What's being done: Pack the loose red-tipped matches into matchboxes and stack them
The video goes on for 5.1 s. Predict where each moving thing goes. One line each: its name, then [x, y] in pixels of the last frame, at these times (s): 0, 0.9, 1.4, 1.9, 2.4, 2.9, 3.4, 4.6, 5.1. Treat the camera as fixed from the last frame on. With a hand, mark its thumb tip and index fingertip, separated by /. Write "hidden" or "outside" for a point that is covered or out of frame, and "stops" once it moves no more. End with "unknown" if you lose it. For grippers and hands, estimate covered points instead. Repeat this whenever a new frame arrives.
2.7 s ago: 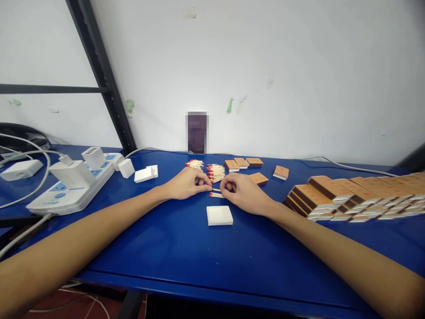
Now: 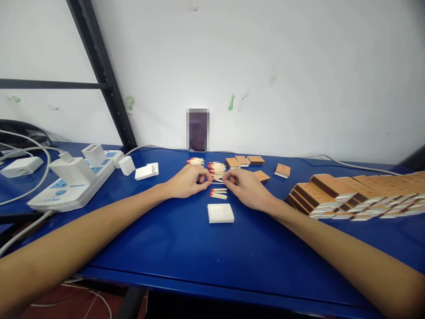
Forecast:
left hand: [209, 184]/[210, 186] [206, 182]/[217, 183] [215, 191]/[215, 194] [216, 198]/[216, 195] [217, 203]/[216, 194] [215, 196]/[214, 195] [214, 193]/[215, 191] [214, 190]/[210, 193] [213, 190]/[209, 192]
right hand: [226, 180]/[225, 184] [227, 183]/[220, 186] [224, 189]/[220, 196] [221, 201]/[221, 194] [219, 197]/[220, 195] [219, 192]/[221, 194] [219, 192]/[220, 195] [220, 192]/[220, 197] [222, 192]/[223, 195]

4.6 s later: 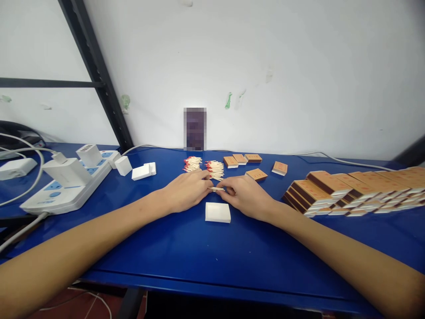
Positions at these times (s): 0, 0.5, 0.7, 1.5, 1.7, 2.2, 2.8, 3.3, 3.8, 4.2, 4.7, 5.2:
small bunch of red-tipped matches: [217, 189] [217, 189] [218, 189] [219, 206] [220, 207] [218, 210] stops
left hand: [211, 189]/[208, 192] [211, 189]/[207, 191] [210, 191]/[208, 192] [212, 209]/[205, 217] [216, 209]/[208, 215] [217, 215]/[214, 215] [214, 219]/[209, 220] [217, 223]/[211, 217] [205, 184]/[208, 180] stops
right hand: [218, 191]/[218, 196] [219, 191]/[221, 194] [222, 193]/[222, 194] [225, 213]/[230, 218] [223, 214]/[234, 221] [223, 210]/[229, 223] [231, 222]/[236, 224] [228, 216]/[235, 222] [225, 184]/[222, 183] [224, 181]/[223, 185] [225, 186]/[227, 192] [219, 181]/[220, 186]

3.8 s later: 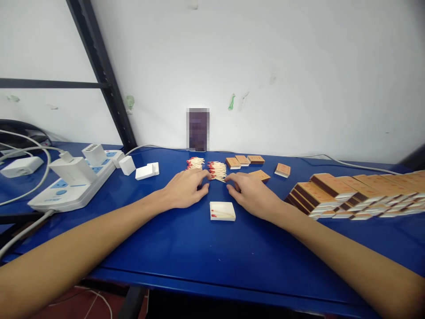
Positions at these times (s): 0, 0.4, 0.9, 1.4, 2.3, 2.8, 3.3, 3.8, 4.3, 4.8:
right hand: [228, 185]/[224, 184] [226, 181]/[226, 185] [227, 187]/[229, 193] [222, 182]/[223, 187] [224, 185]/[222, 189] [220, 185]/[223, 188] [222, 184]/[224, 191] [223, 183]/[223, 187] [228, 179]/[223, 176] [226, 178]/[222, 176]

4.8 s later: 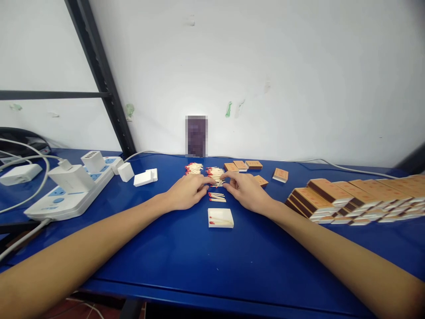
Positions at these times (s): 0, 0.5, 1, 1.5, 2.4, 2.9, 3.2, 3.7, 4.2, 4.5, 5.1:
left hand: [207, 187]/[217, 184] [206, 189]/[215, 187] [204, 188]/[215, 189] [207, 193]/[223, 193] [210, 190]/[214, 190] [206, 189]/[214, 194] [205, 185]/[213, 186] [207, 189]/[213, 187] [210, 190]/[215, 189] stops
right hand: [225, 184]/[220, 181] [223, 185]/[220, 188] [225, 181]/[221, 185] [223, 183]/[219, 186] [225, 190]/[226, 194] [224, 191]/[224, 197] [225, 184]/[219, 183] [224, 185]/[222, 187] [222, 188]/[223, 191] [221, 186]/[220, 189] [224, 183]/[219, 185]

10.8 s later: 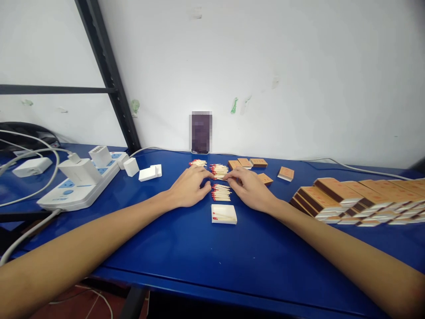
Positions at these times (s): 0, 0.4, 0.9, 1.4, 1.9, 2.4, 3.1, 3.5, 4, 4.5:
left hand: [210, 183]/[216, 179] [211, 184]/[217, 179] [212, 186]/[217, 182] [213, 187]/[216, 184] [215, 186]/[217, 185] [223, 197]/[223, 184] [222, 198]/[221, 187] [222, 196]/[219, 192] stops
right hand: [229, 179]/[223, 181] [228, 181]/[225, 185] [225, 182]/[222, 186] [229, 181]/[222, 185] [224, 186]/[223, 187] [223, 199]/[221, 185] [222, 198]/[221, 186] [222, 196]/[220, 192] stops

